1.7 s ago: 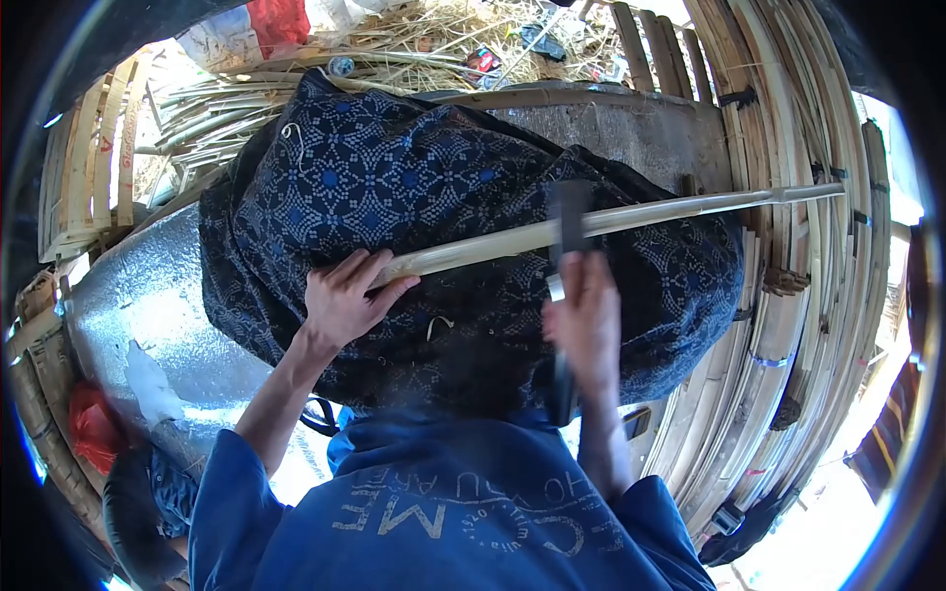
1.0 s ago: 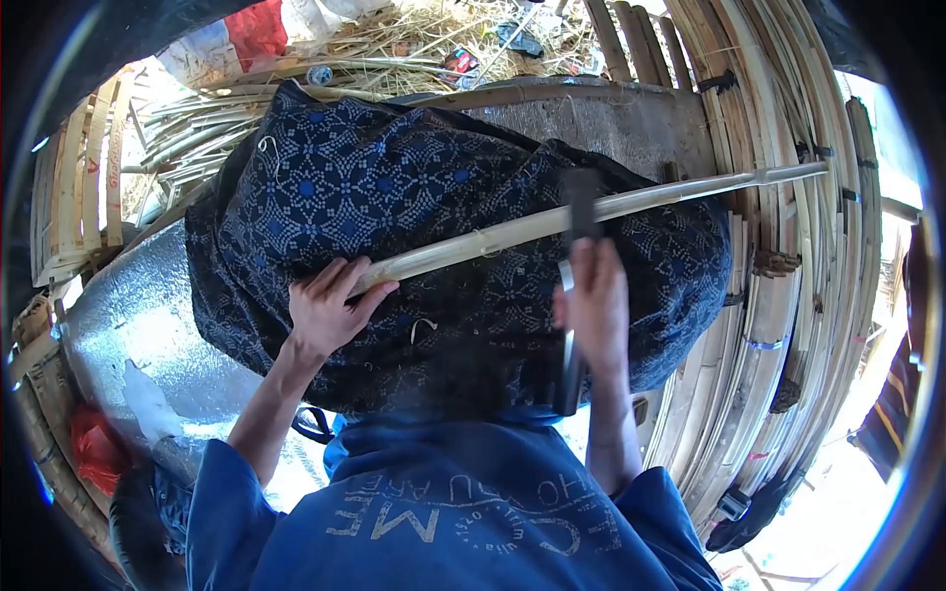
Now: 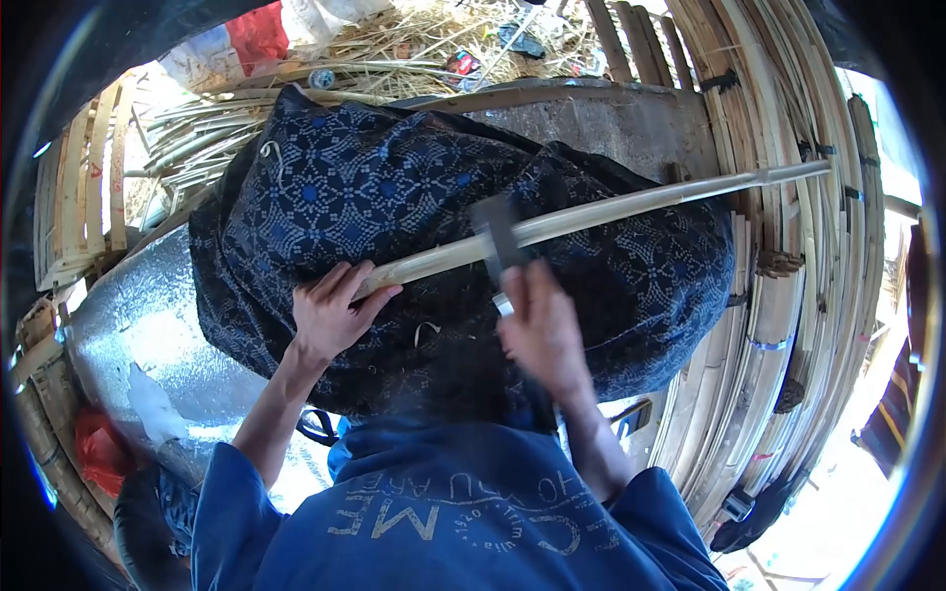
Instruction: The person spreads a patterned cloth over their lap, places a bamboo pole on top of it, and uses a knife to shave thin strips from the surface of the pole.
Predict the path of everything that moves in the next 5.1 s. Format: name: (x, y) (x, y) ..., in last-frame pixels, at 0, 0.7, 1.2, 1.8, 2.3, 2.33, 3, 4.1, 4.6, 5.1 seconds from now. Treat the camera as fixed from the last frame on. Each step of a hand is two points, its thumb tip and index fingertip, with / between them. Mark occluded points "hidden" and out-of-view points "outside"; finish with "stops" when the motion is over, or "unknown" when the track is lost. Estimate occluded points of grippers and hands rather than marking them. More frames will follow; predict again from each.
long pale bamboo strip: (566, 222) (575, 213) (531, 219) (538, 234) (519, 234) (519, 233) (542, 220) (534, 228) (537, 237) (540, 237)
broad-bladed dark knife: (517, 295) (648, 285) (552, 290) (591, 293) (552, 294) (551, 293) (677, 276) (551, 300) (629, 307) (513, 312)
left hand: (396, 291)/(371, 269) (448, 275)/(441, 228) (440, 263)/(425, 238) (416, 288)/(397, 250) (368, 284)/(361, 257) (368, 283)/(360, 256) (382, 275)/(355, 264) (406, 274)/(366, 275) stops
right hand: (513, 279)/(522, 280) (660, 254)/(644, 272) (550, 251)/(549, 267) (597, 253)/(581, 271) (553, 259)/(551, 269) (551, 258)/(548, 269) (692, 242)/(673, 260) (548, 271)/(547, 289) (638, 266)/(619, 282) (512, 291)/(517, 297)

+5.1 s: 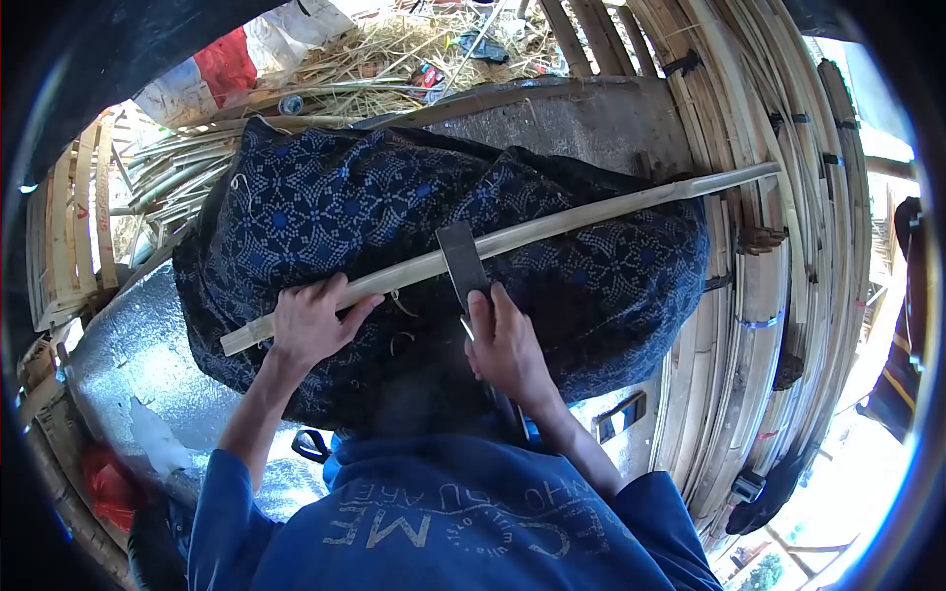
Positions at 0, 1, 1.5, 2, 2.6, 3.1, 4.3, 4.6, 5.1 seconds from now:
long pale bamboo strip: (503, 241) (491, 248) (479, 252) (481, 248) (477, 252) (486, 247) (483, 248) (543, 224) (554, 202)
broad-bladed dark knife: (482, 318) (534, 288) (514, 301) (531, 293) (552, 290) (476, 304) (392, 319) (582, 306) (622, 306)
left hand: (377, 294)/(339, 297) (381, 299)/(343, 306) (381, 302)/(341, 310) (383, 301)/(345, 306) (380, 304)/(342, 308) (382, 304)/(342, 307) (287, 331)/(257, 346) (344, 298)/(309, 258) (444, 254)/(446, 222)
right hand: (478, 297)/(486, 302) (529, 261)/(533, 275) (511, 273)/(515, 288) (538, 256)/(524, 271) (531, 258)/(524, 270) (469, 280)/(478, 275) (407, 305)/(403, 292) (577, 275)/(560, 289) (629, 284)/(611, 298)

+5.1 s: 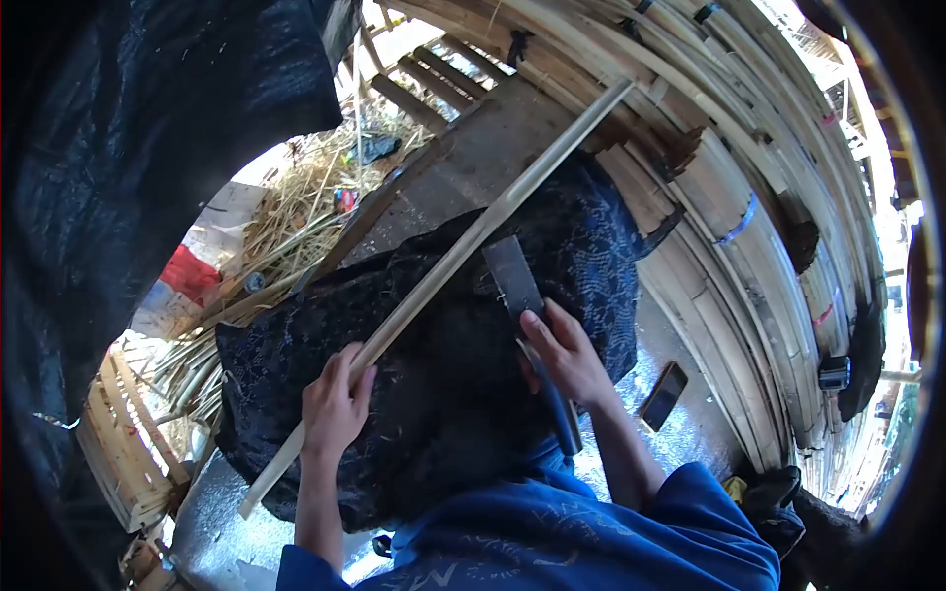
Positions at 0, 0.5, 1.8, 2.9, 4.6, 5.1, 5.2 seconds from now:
long pale bamboo strip: (436, 278) (392, 332) (491, 343) (501, 340) (513, 335) stops
broad-bladed dark knife: (534, 332) (527, 332) (600, 338) (586, 346) (580, 349) (655, 327) (582, 351)
left hand: (372, 370)/(359, 346) (378, 371)/(358, 359) (459, 378)/(433, 359) (394, 381)/(394, 408) stops
right hand: (524, 312)/(523, 330) (514, 306)/(517, 323) (599, 310)/(593, 330) (585, 316)/(588, 326) (602, 319)/(597, 316) (631, 308)/(619, 318) (594, 325)/(590, 333)

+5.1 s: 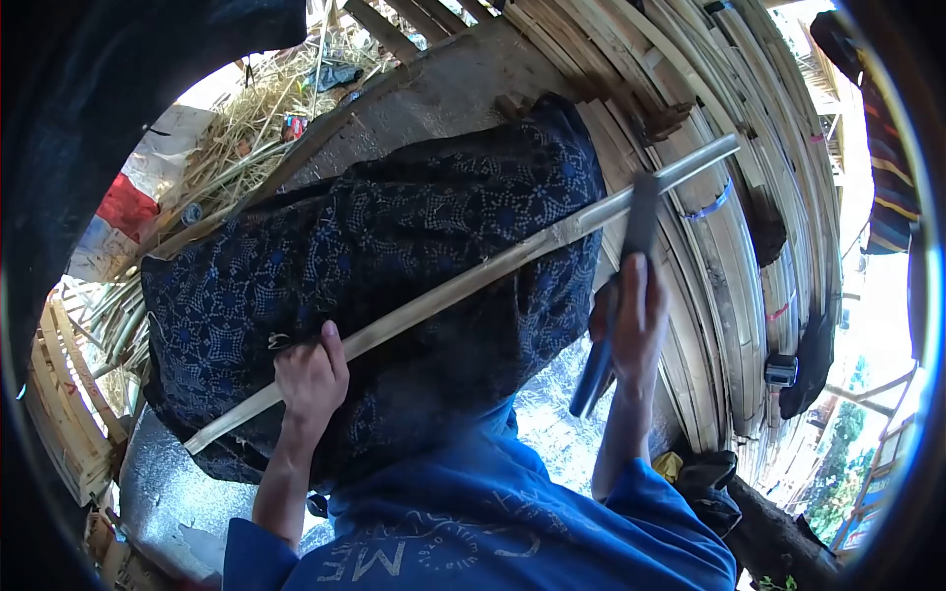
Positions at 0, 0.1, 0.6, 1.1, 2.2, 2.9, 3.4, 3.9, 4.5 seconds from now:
long pale bamboo strip: (461, 287) (461, 284) (465, 286) (460, 290) (448, 297) (444, 299) (455, 295) stops
broad-bladed dark knife: (624, 288) (542, 304) (578, 299) (626, 281) (613, 284) (560, 318) (658, 300) (654, 295) (526, 313)
left hand: (330, 325)/(328, 361) (330, 325)/(328, 359) (330, 321)/(327, 361) (336, 342)/(321, 363) (321, 384)/(294, 377) (325, 376)/(293, 382) stops
right hand: (601, 263)/(585, 273) (559, 277)/(551, 285) (569, 271)/(559, 282) (623, 248)/(604, 266) (607, 255)/(587, 266) (570, 283)/(557, 290) (668, 263)/(639, 282) (651, 267)/(626, 273) (556, 281)/(545, 290)

